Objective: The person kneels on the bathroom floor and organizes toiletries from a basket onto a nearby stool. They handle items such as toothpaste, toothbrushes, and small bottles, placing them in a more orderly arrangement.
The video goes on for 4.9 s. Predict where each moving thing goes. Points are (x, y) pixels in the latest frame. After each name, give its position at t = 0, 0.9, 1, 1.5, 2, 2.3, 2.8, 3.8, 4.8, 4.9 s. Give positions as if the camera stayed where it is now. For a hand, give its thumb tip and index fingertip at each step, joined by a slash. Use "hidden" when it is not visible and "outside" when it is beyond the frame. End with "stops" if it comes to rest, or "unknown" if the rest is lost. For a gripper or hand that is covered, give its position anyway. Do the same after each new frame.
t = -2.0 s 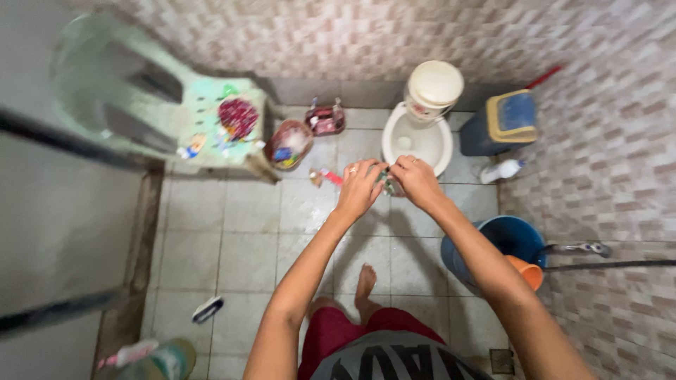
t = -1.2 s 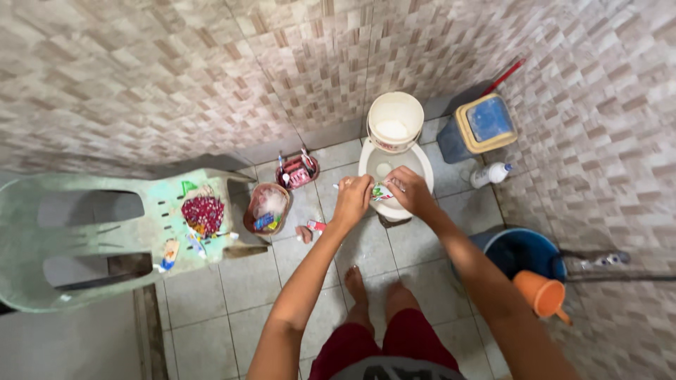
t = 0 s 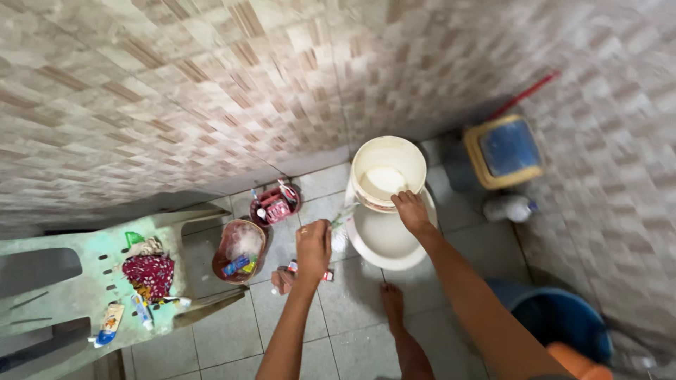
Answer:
Ariel detergent sachet: (340, 218) (369, 362) (377, 349) (408, 311) (431, 301) (440, 306) (436, 312) (421, 309) stops
small cream plastic bucket: (389, 173) (435, 346) (434, 332) (423, 300) (429, 314) stops
orange water dipper: (579, 362) (579, 362) (579, 362) (579, 362) (579, 362) (580, 342) (566, 329) (526, 334) (567, 332) (575, 338)
left hand: (329, 229)/(329, 226) (362, 371)/(359, 369) (370, 352)/(367, 351) (399, 315)/(397, 312) (424, 301)/(421, 297) (435, 303)/(431, 300) (431, 307)/(429, 305) (416, 305)/(411, 300) stops
right hand: (402, 206)/(396, 201) (438, 378)/(434, 373) (437, 362)/(434, 358) (425, 326)/(421, 321) (612, 371)/outside (579, 347)/(599, 345) (587, 331)/(599, 338) (522, 341)/(536, 334) (558, 344)/(574, 334) (567, 346)/(581, 338)

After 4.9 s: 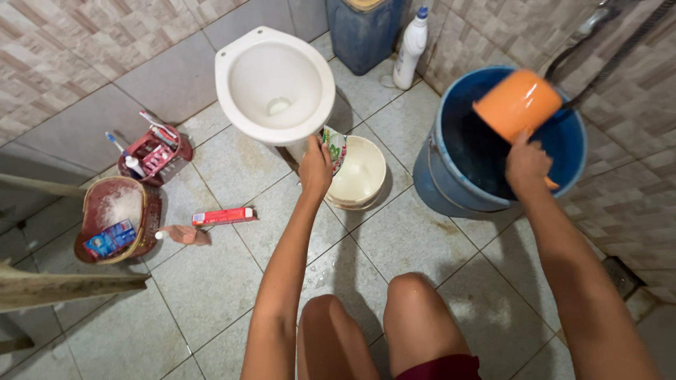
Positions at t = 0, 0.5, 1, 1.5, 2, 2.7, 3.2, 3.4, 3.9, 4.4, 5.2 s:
Ariel detergent sachet: (334, 149) (329, 148) (325, 154) (328, 156) (351, 163) (350, 191) (335, 199) (342, 200) (334, 194) (345, 186) (352, 176)
orange water dipper: (518, 106) (493, 106) (443, 90) (393, 89) (489, 124) (459, 126) stops
left hand: (325, 143)/(320, 142) (320, 144)/(316, 144) (316, 149)/(311, 148) (319, 150)/(314, 149) (343, 155)/(342, 153) (349, 168)/(346, 168) (336, 171)/(337, 172) (336, 169)/(337, 172) (338, 166)/(341, 165) (350, 175)/(344, 172) (353, 163)/(348, 164)
right hand: (517, 147)/(527, 130) (499, 139)/(499, 144) (452, 135)/(466, 122) (430, 143)/(430, 132) (472, 146)/(478, 137) (351, 168)/(356, 166) (341, 173)/(343, 168) (346, 171)/(341, 169) (343, 171)/(347, 168) (340, 174)/(341, 164) (366, 135)/(368, 140)

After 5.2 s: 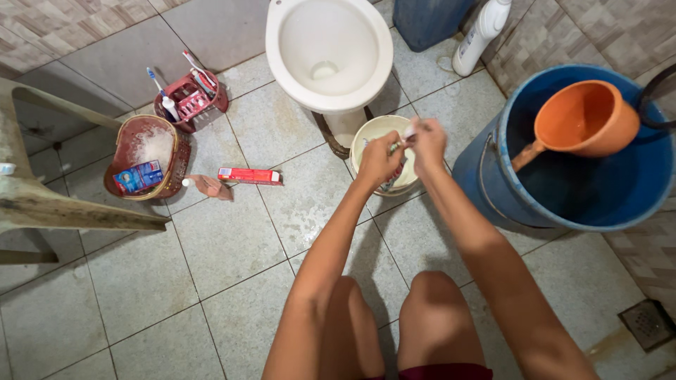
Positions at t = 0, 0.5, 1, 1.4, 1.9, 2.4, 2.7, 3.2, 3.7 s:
Ariel detergent sachet: (396, 160) (389, 177) (368, 145) (364, 137) (364, 139) (371, 150) (360, 157) (370, 150) (363, 143)
left hand: (403, 148)/(396, 148) (404, 163)/(394, 153) (369, 124)/(362, 117) (370, 113)/(358, 102) (369, 116)/(357, 105) (367, 142)/(362, 130) (367, 147)/(367, 136) (376, 136)/(373, 118) (374, 121)/(371, 96)
right hand: (418, 119)/(419, 125) (417, 166)/(400, 169) (381, 144)/(373, 149) (378, 137)/(371, 140) (376, 139)/(370, 143) (389, 161)/(391, 152) (439, 169)/(444, 157) (395, 148)/(385, 148) (377, 141)/(371, 146)

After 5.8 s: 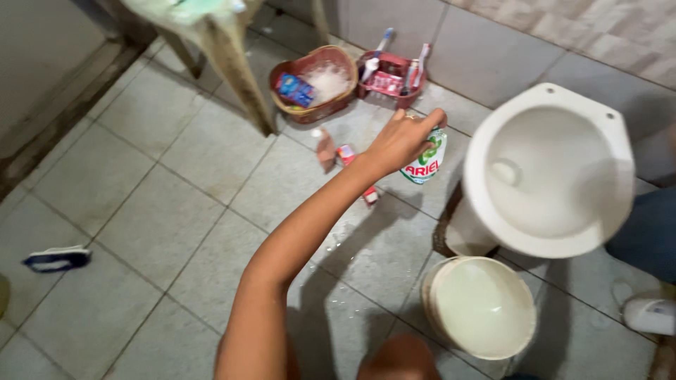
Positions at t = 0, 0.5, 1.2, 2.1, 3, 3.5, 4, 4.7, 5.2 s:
Ariel detergent sachet: (425, 156) (279, 181) (283, 142) (372, 95) (318, 108) stops
small cream plastic bucket: (481, 307) (481, 307) (481, 307) (481, 307) (481, 307) (495, 301) (415, 247) (272, 193) (267, 185)
left hand: (433, 147)/(440, 125) (266, 168)/(272, 149) (264, 146)/(265, 111) (289, 130)/(293, 115) (326, 177)/(335, 163) (400, 261)/(410, 249) (379, 236)/(374, 224) (242, 183)/(239, 174) (237, 174)/(234, 167)

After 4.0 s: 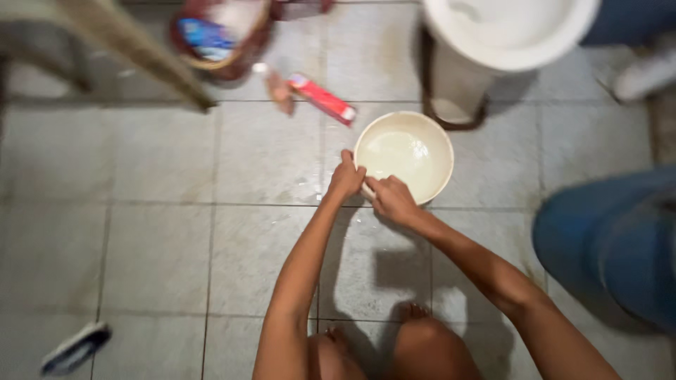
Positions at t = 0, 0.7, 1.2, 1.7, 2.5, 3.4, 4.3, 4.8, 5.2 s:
small cream plastic bucket: (404, 158) (236, 175) (225, 170) (234, 175) (233, 179) (231, 176) (227, 175) (237, 162) (237, 162)
dark red floral cloth: outside outside outside (146, 42) (240, 173) (241, 193) (234, 187) (230, 184) (233, 170)
white and navy scrub brush: (76, 349) (76, 349) (76, 349) (76, 349) (76, 349) (76, 349) (76, 349) (76, 349) (40, 353)
left hand: (361, 165)/(350, 156) (189, 183)/(179, 175) (177, 176)/(168, 170) (190, 181)/(179, 173) (190, 186)/(178, 178) (188, 183)/(179, 177) (184, 181)/(175, 174) (162, 198)/(150, 191) (60, 333)/(28, 337)
right hand: (373, 198)/(365, 183) (153, 57)/(137, 41) outside unknown

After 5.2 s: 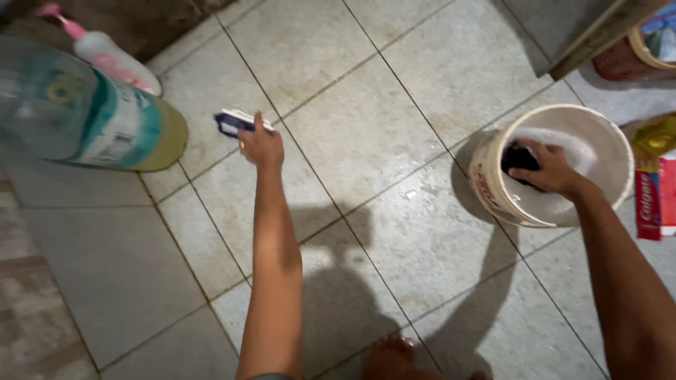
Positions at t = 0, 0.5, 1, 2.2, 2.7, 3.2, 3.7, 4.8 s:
small cream plastic bucket: (555, 167) (555, 167) (555, 167) (555, 167) (515, 168) (475, 153) (517, 168) (517, 168)
dark red floral cloth: (520, 163) (517, 180) (544, 176) hidden hidden hidden hidden hidden
white and navy scrub brush: (242, 125) (352, 123) (556, 133) (499, 157) (466, 156) (425, 160) stops
red Colgate toothpaste box: (655, 198) (655, 198) (655, 198) (655, 198) outside outside outside hidden
left hand: (276, 132)/(261, 114) (361, 146)/(350, 135) (542, 155)/(529, 131) (512, 170)/(516, 157) (475, 172)/(485, 155) (461, 154)/(466, 134) outside outside
right hand: (513, 173)/(520, 144) (505, 193)/(507, 179) (560, 151)/(560, 148) (517, 202)/(520, 183) outside outside outside outside

